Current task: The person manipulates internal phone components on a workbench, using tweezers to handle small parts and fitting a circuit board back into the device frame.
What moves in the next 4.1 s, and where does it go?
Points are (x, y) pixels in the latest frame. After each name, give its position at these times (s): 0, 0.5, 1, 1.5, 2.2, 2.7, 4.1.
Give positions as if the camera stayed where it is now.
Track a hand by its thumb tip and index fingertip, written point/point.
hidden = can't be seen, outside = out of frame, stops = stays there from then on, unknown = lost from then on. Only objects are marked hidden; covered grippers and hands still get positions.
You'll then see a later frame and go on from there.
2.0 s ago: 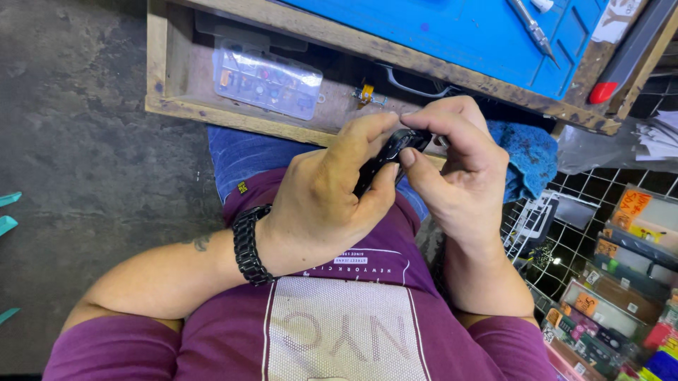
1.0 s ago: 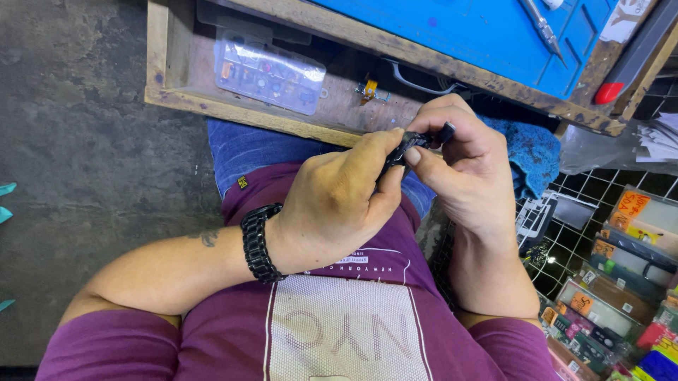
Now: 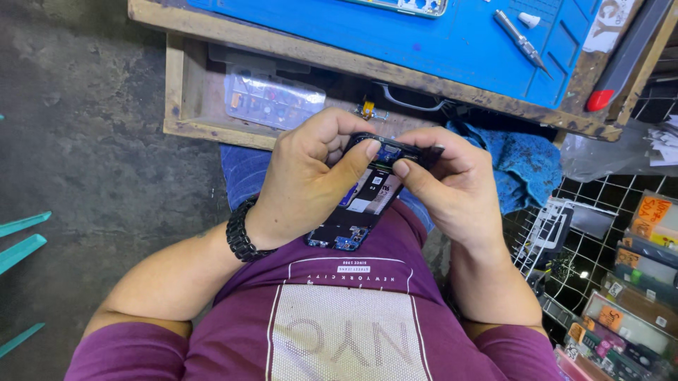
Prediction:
black opened phone body with circuit boards: (366, 194) (374, 198) (424, 238) (394, 194) (359, 112) (376, 73) (385, 81)
light green phone frame: (397, 4) (397, 4) (397, 4) (397, 4) (397, 4) (397, 4) outside
black tweezers: (432, 156) (436, 156) (491, 259) (447, 185) (437, 110) (457, 31) (439, 79)
left hand: (375, 148)/(376, 133) (380, 154)/(378, 141) (398, 248)/(391, 222) (363, 169)/(353, 146) (297, 81)/(298, 73) (314, 77)/(312, 63) outside
right hand: (399, 166)/(399, 143) (399, 160)/(402, 148) (419, 250)/(429, 211) (403, 211)/(431, 151) (406, 123)/(405, 102) (443, 39)/(445, 9) (455, 71)/(454, 48)

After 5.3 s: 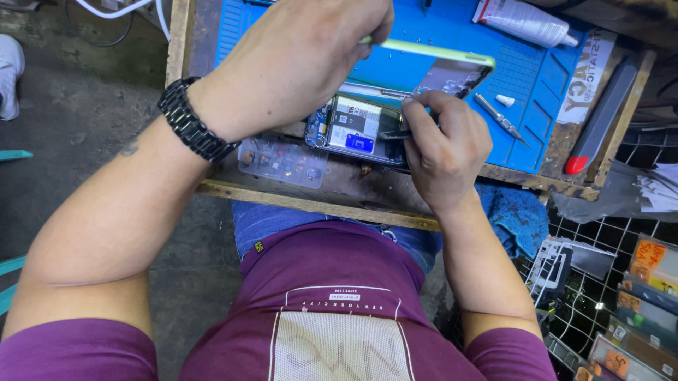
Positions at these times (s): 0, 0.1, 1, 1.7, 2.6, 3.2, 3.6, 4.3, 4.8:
black opened phone body with circuit boards: (362, 130) (364, 131) (368, 147) (367, 155) (376, 142) stops
light green phone frame: (408, 70) (410, 76) (403, 108) (403, 114) (408, 118) (407, 127) (422, 107) (418, 110) (423, 113)
black tweezers: (396, 134) (402, 140) (394, 149) (403, 148) (502, 140) (494, 142) (506, 163) (401, 177) (391, 169)
left hand: (368, 50)/(369, 35) (366, 57)/(365, 52) (380, 134)/(411, 99) (364, 136)/(401, 106) (354, 149)/(421, 120) (359, 164)/(402, 116) (379, 164)/(418, 119) (377, 157)/(410, 119) (383, 155)/(411, 117)
right hand: (409, 126)/(407, 104) (411, 128)/(409, 107) (408, 150)/(397, 120) (414, 154)/(411, 133) (461, 140)/(472, 113) (456, 145)/(472, 109) (478, 156)/(506, 120) (405, 177)/(410, 146) (389, 175)/(402, 132)

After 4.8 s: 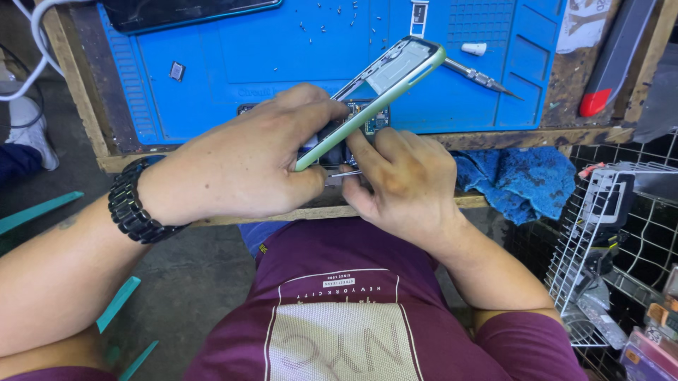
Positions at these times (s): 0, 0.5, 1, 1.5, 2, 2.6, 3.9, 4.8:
light green phone frame: (367, 102) (378, 111) (372, 104) (371, 102) (373, 105) (373, 103) (371, 107) (373, 109)
black tweezers: (347, 174) (358, 172) (362, 180) (354, 163) (357, 165) (359, 167) stops
left hand: (318, 172)/(349, 113) (319, 183)/(325, 155) (324, 181)/(335, 136) (316, 181)/(334, 134) (316, 181)/(334, 146) (309, 184)/(320, 151) (309, 191)/(327, 140) (313, 191)/(325, 145)
right hand: (349, 178)/(348, 130) (358, 179)/(352, 132) (363, 178)/(358, 140) (348, 170)/(348, 123) (347, 176)/(347, 125) (348, 176)/(358, 129) (350, 178)/(361, 132) (351, 179)/(352, 131)

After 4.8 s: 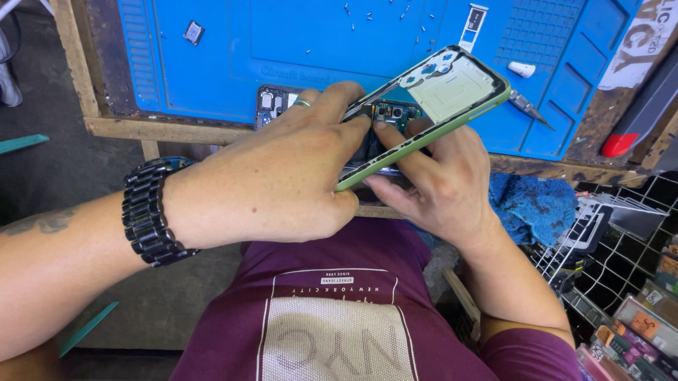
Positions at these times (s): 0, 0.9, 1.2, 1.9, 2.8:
light green phone frame: (415, 111) (412, 110) (407, 106) (370, 125) (355, 136)
black tweezers: (388, 173) (389, 171) (435, 157) (537, 185) (510, 193)
left hand: (337, 194)/(352, 142) (338, 188)/(356, 143) (336, 193)/(363, 128) (314, 171)/(370, 93) (316, 175)/(372, 101)
right hand: (371, 179)/(382, 129) (370, 179)/(373, 124) (411, 158)/(445, 133) (516, 205)/(514, 191) (463, 181)/(476, 169)

